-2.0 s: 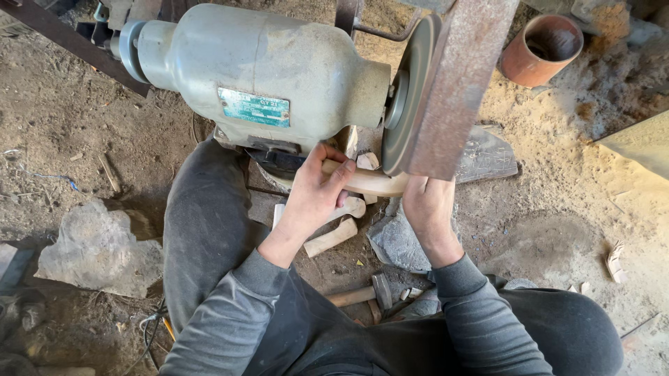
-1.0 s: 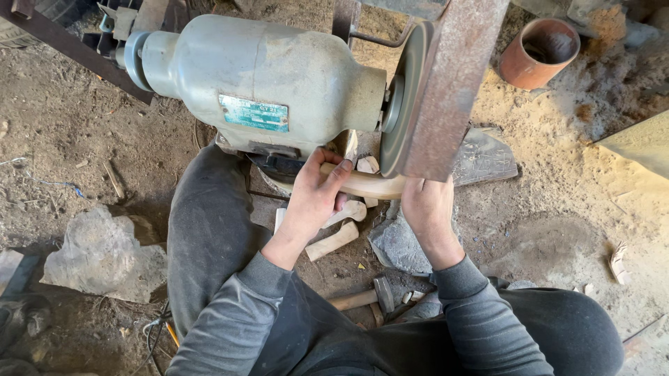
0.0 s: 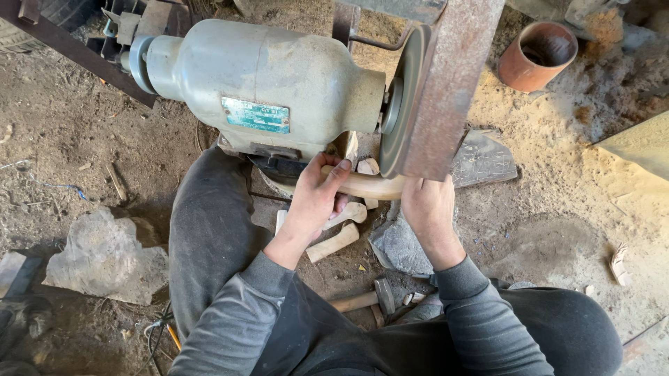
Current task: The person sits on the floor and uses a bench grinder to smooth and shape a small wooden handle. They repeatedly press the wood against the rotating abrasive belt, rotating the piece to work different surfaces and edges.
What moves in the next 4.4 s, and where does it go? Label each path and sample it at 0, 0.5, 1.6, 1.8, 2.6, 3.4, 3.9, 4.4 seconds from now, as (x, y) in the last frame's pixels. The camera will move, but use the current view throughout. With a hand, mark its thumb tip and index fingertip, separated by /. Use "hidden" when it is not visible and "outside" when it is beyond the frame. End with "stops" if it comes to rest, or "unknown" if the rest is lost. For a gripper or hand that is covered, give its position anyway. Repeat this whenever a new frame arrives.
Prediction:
curved pale wooden handle: (376, 187) (377, 186) (389, 201) (396, 201) (377, 192) (407, 210) (400, 193) (396, 186)
left hand: (346, 163)/(345, 170) (350, 167)/(352, 171) (363, 195)/(362, 192) (384, 216)/(386, 204) (365, 190)/(368, 194) (396, 238)/(382, 214) (380, 197)/(378, 173) (401, 197)/(387, 179)
right hand: (417, 166)/(412, 173) (426, 170)/(414, 172) (436, 177)/(423, 181) (441, 173)/(423, 173) (414, 165)/(410, 161) (443, 184)/(433, 182) (429, 202)/(427, 181) (419, 181)/(412, 178)

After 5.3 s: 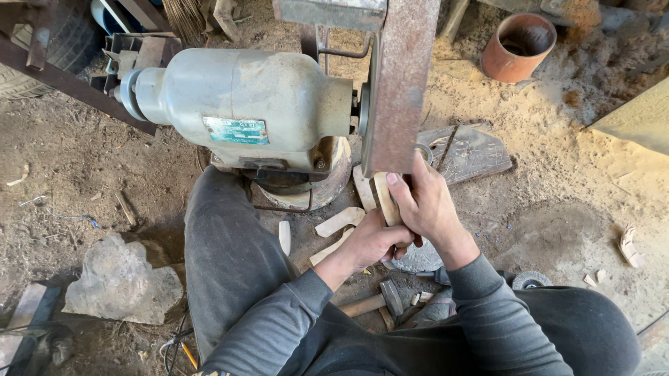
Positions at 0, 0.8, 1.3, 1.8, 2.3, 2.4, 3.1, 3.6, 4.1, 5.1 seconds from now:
curved pale wooden handle: (388, 201) (389, 207) (389, 207) (388, 202) (388, 197) (388, 195) (388, 189) (398, 209) (431, 225) (408, 200)
left hand: (407, 237)/(414, 242) (405, 230)/(406, 233) (405, 245)/(405, 240) (392, 223)/(400, 227) (389, 204)/(400, 209) (389, 200)/(400, 205) (391, 201)/(401, 206) (402, 253)/(411, 246) (422, 263)/(408, 238) (412, 227)/(399, 214)
right hand: (393, 174)/(395, 155) (394, 164)/(392, 158) (390, 162)/(392, 154) (385, 158)/(386, 141) (407, 129)/(395, 120) (404, 129)/(394, 120) (391, 131)/(385, 125) (415, 164)/(413, 133) (467, 215)/(450, 175) (442, 211)/(444, 177)

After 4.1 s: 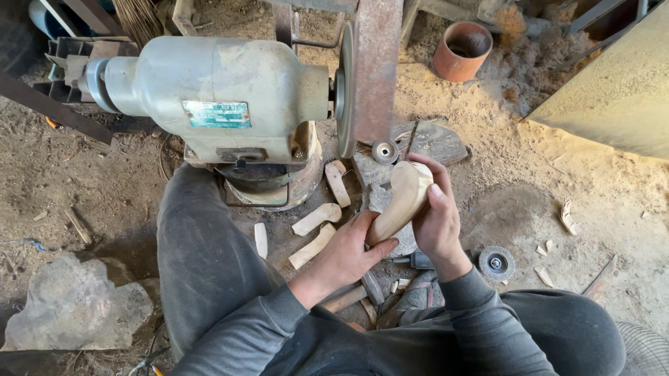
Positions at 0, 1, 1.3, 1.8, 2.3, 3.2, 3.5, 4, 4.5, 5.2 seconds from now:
curved pale wooden handle: (402, 203) (380, 184) (372, 176) (362, 182) (361, 189) (362, 198) (359, 198) (353, 195) (367, 187) (366, 173)
left hand: (397, 240)/(383, 219) (385, 210)/(373, 200) (386, 193)/(371, 179) (377, 192)/(366, 181) (375, 202)/(376, 209) (375, 210)/(374, 225) (370, 209)/(364, 229) (359, 200)/(357, 220) (381, 234)/(365, 200) (377, 204)/(357, 187)
right hand: (434, 187)/(415, 155) (412, 187)/(410, 158) (387, 181)/(392, 155) (373, 171)/(371, 154) (370, 167)/(366, 154) (368, 164)/(370, 153) (367, 163)/(368, 144) (369, 159)/(369, 140) (402, 177)/(395, 144) (380, 179)/(381, 152)

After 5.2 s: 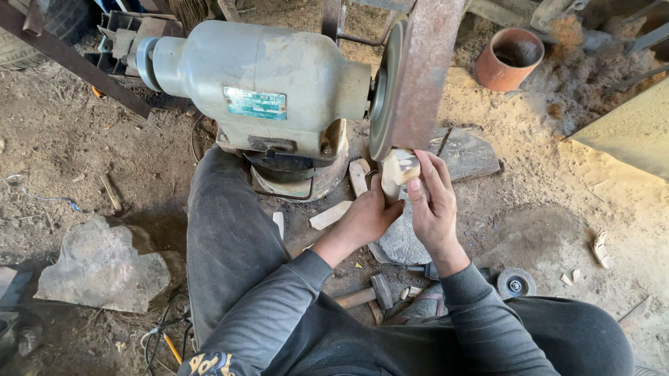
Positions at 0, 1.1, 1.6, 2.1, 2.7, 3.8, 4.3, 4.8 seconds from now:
curved pale wooden handle: (396, 171) (384, 195) (378, 191) (395, 197) (425, 210) (382, 176) (375, 179) (380, 183)
left hand: (402, 204)/(384, 185) (393, 215)/(383, 222) (382, 207)/(373, 217) (376, 225)/(362, 196) (397, 233)/(404, 220) (371, 191)/(359, 170) (367, 190)/(356, 170) (369, 190)/(366, 186)
right hand: (412, 178)/(417, 150) (400, 162)/(399, 155) (405, 160)/(402, 150) (431, 177)/(414, 172) (426, 219)/(415, 203) (417, 153)/(437, 120) (413, 153)/(427, 116) (414, 150)/(418, 125)

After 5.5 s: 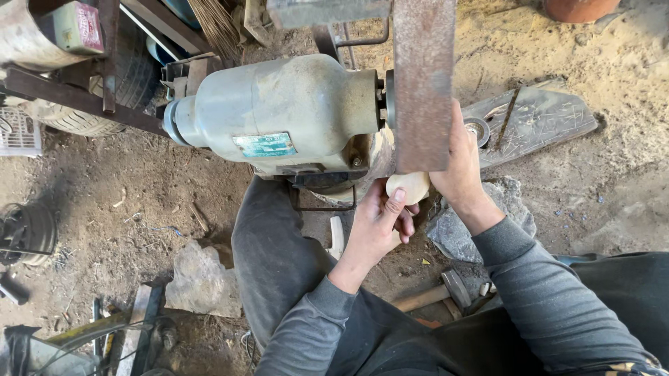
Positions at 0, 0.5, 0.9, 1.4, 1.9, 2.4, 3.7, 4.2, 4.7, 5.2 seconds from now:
curved pale wooden handle: (410, 185) (414, 194) (451, 207) (449, 195) (440, 187) (433, 189) (435, 189) (433, 182) (430, 177) (434, 174)
left hand: (401, 190)/(408, 189) (398, 215)/(409, 211) (416, 237)/(435, 237) (413, 214)/(461, 238) (458, 220)/(465, 225) (458, 214)/(471, 220) (461, 219)/(469, 224) (451, 205)/(460, 209) (433, 180)/(445, 181) (448, 182)/(453, 183)
right hand: (416, 145)/(452, 91) (434, 154)/(447, 122) (488, 186)/(475, 146) (463, 178)/(466, 140) (443, 157)/(449, 121) (429, 150)/(427, 129) (425, 151)/(427, 135) (429, 134)/(437, 118) (443, 102)/(449, 89) (438, 111)/(451, 99)

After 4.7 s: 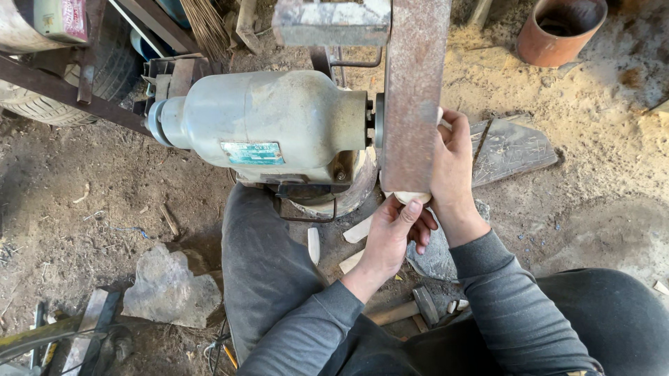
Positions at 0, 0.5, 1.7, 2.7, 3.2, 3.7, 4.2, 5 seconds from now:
curved pale wooden handle: (411, 196) (415, 194) (456, 234) (430, 225) (422, 227) (418, 215) (420, 204) (421, 200)
left hand: (413, 200)/(425, 202) (428, 204)/(432, 204) (471, 297)/(448, 247) (458, 273)/(444, 237) (453, 263)/(445, 238) (448, 238)/(444, 225) (442, 220)/(439, 211) (444, 206)/(440, 206)
right hand: (428, 126)/(434, 114) (422, 134)/(435, 124) (483, 210)/(469, 164) (434, 208)/(435, 175) (423, 187)/(430, 152) (418, 166)/(426, 133) (424, 141)/(424, 124) (424, 139)/(424, 120)

